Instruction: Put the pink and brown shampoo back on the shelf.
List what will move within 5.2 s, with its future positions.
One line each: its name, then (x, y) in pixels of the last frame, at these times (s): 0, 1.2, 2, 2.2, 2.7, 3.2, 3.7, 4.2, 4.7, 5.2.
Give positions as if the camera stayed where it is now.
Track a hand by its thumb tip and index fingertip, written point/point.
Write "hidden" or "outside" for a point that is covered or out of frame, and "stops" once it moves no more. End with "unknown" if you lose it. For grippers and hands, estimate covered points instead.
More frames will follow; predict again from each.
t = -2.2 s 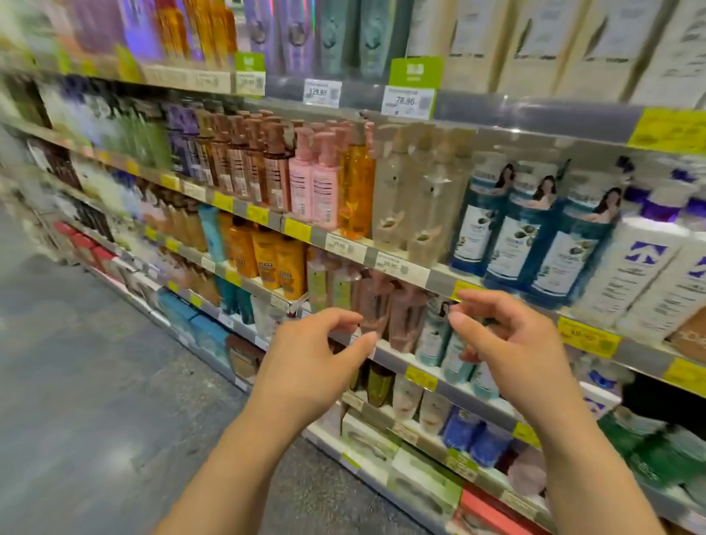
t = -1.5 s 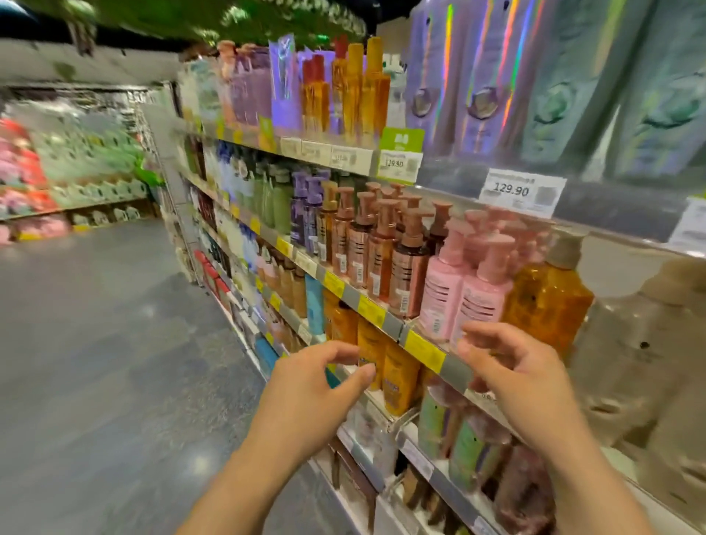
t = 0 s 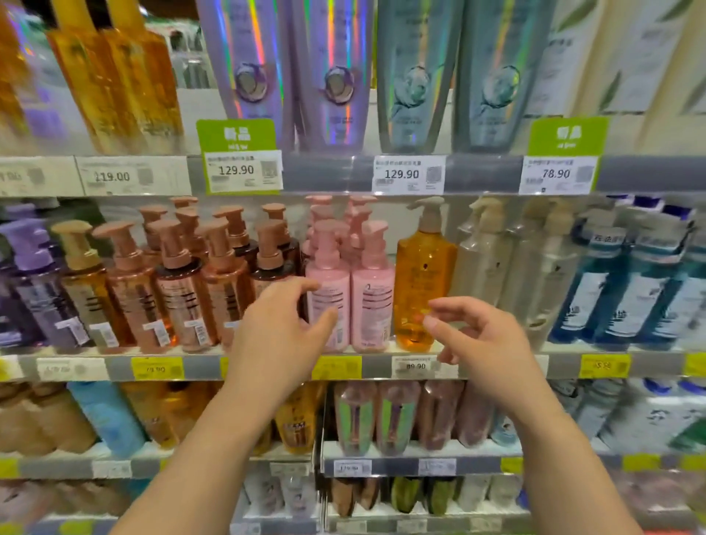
left hand: (335, 305)/(320, 280) (342, 270)/(318, 265) (343, 276)/(316, 268) (333, 277)/(312, 267) (333, 284)/(313, 281) (322, 283)/(302, 284) (310, 282)/(298, 283) (307, 287)/(297, 286) (332, 266)/(298, 250) (345, 276)/(303, 257)
right hand: (429, 317)/(429, 301) (351, 270)/(384, 251) (351, 273)/(381, 260) (365, 277)/(380, 245) (349, 273)/(382, 258) (349, 271)/(393, 256) (353, 270)/(385, 259) (355, 270)/(376, 262) (377, 249)/(391, 244) (356, 267)/(387, 256)

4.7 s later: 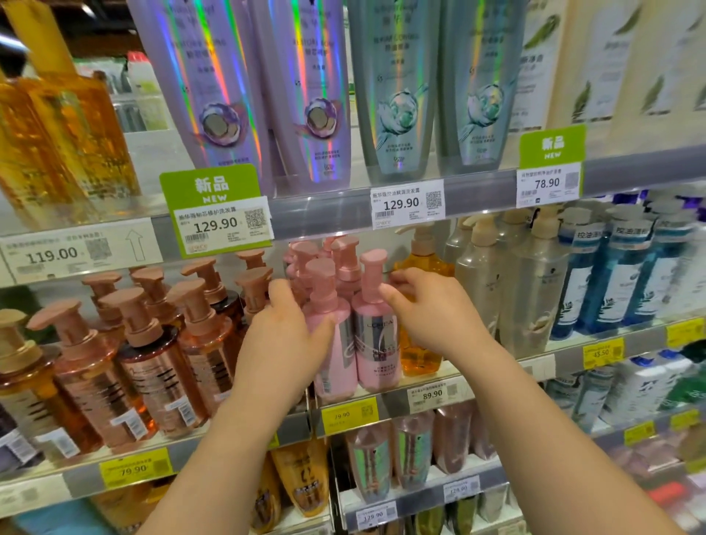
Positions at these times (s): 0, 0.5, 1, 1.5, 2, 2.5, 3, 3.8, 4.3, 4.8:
dark brown pump bottle with copper label: (259, 336) (259, 336) (259, 336) (259, 336) (259, 336) (259, 336) (259, 336) (250, 352) (260, 349) (253, 352)
left hand: (336, 309)/(295, 298) (349, 316)/(296, 302) (361, 314)/(313, 310) (360, 306)/(315, 301) (350, 309)/(319, 289) (351, 313)/(310, 287) (202, 335)/(164, 330) (204, 339)/(167, 344) (211, 336)/(166, 341) (211, 339)/(164, 343)
right hand: (380, 282)/(389, 272) (361, 304)/(386, 284) (363, 306)/(385, 286) (363, 306)/(388, 286) (364, 306)/(386, 284) (371, 307)/(389, 285) (268, 333)/(275, 293) (229, 325)/(271, 320) (240, 327)/(270, 323) (249, 318)/(266, 323)

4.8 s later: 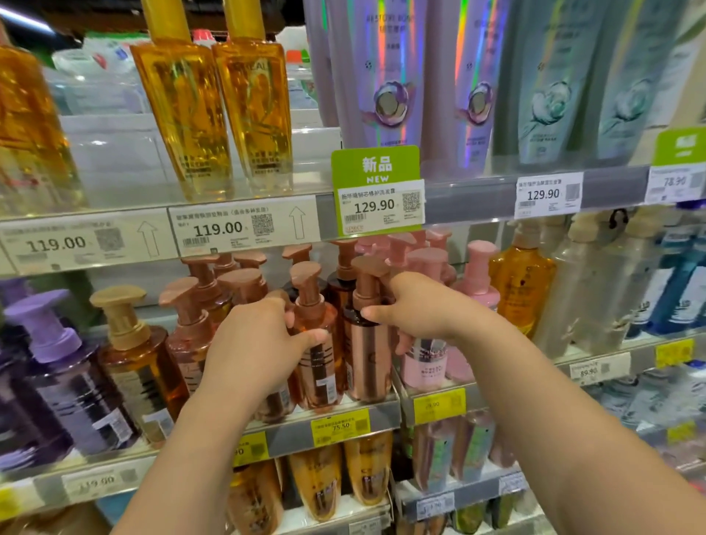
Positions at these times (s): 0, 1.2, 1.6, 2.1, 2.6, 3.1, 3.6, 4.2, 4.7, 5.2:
left hand: (328, 324)/(285, 326) (325, 322)/(283, 328) (356, 307)/(285, 323) (335, 313)/(314, 308) (336, 315)/(293, 323) (350, 320)/(298, 321) (344, 320)/(295, 330) (335, 323)/(299, 341) (262, 310)/(215, 320) (289, 314)/(221, 317)
right hand: (364, 305)/(383, 310) (354, 309)/(363, 287) (354, 307)/(375, 292) (355, 308)/(369, 292) (355, 307)/(369, 293) (354, 309)/(366, 293) (355, 308)/(367, 292) (357, 307)/(371, 298) (382, 281)/(388, 281) (305, 298)/(332, 306)

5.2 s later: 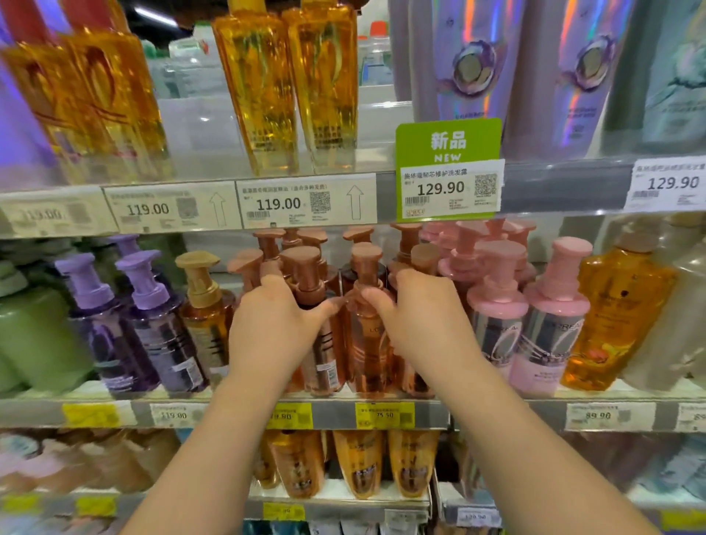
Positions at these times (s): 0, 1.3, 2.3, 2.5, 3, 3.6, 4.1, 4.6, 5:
amber-brown translucent pump bottle: (368, 329) (366, 331) (366, 333) (366, 332) (365, 333) (330, 330) stops
dark brown pump bottle with copper label: (317, 329) (318, 332) (317, 332) (316, 332) (315, 332) (309, 334) (311, 333) (308, 332) (302, 333)
left hand: (343, 295)/(280, 290) (343, 308)/(298, 285) (328, 312)/(304, 270) (333, 311)/(309, 276) (330, 310)/(305, 278) (281, 303)/(215, 281) (265, 307)/(239, 283) (278, 315)/(241, 287) (281, 306)/(239, 282)
right hand: (360, 281)/(387, 292) (348, 295)/(396, 297) (350, 296)/(396, 299) (350, 297)/(399, 303) (352, 292)/(389, 294) (299, 286)/(339, 270) (294, 293)/(332, 291) (294, 297)/(331, 288) (292, 297)/(323, 286)

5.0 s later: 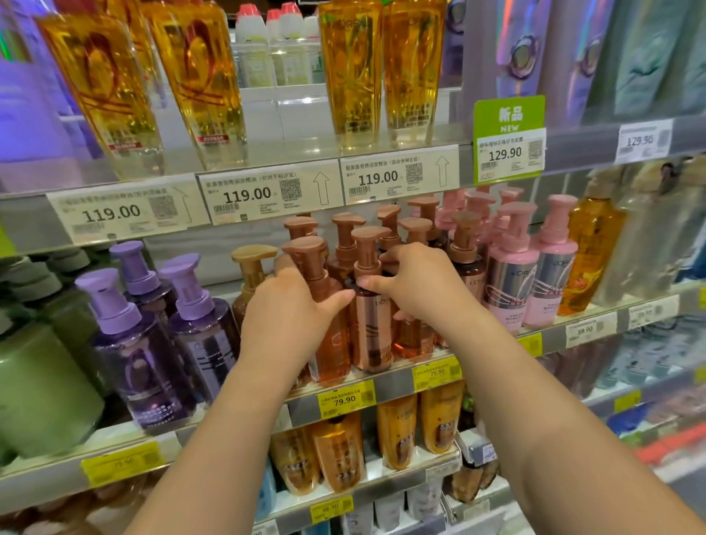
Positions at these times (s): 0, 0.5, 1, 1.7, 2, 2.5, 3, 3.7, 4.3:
left hand: (348, 286)/(290, 274) (336, 292)/(306, 279) (335, 294)/(300, 270) (294, 283)/(222, 282) (282, 300)/(240, 270) (304, 303)/(246, 301) (298, 305)/(246, 294) (282, 307)/(248, 291) (222, 301)/(180, 300)
right hand: (359, 276)/(376, 264) (358, 276)/(377, 265) (359, 275)/(379, 270) (303, 273)/(326, 263) (295, 289)/(334, 287) (299, 291)/(342, 285) (299, 288)/(335, 283) (295, 287)/(327, 282) (258, 274)/(280, 256)

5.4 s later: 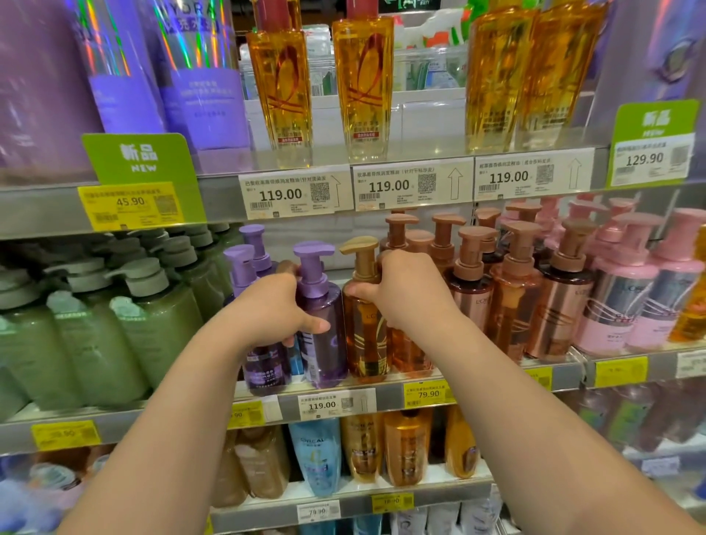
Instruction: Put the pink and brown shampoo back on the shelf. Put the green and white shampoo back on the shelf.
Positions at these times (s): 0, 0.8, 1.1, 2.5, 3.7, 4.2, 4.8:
purple pump bottle: (320, 324) (319, 326) (317, 325) (307, 321) (293, 319) stops
left hand: (330, 323)/(308, 283) (347, 300)/(303, 291) (332, 306)/(312, 286) (277, 296)/(229, 279) (147, 301)/(132, 297) (46, 326)/(25, 311) (52, 337)/outside
right hand: (343, 284)/(374, 279) (343, 284)/(376, 279) (345, 282)/(375, 279) (289, 286)/(321, 288) (295, 265)/(307, 265) (109, 323)/(167, 277) (106, 321)/(169, 273)

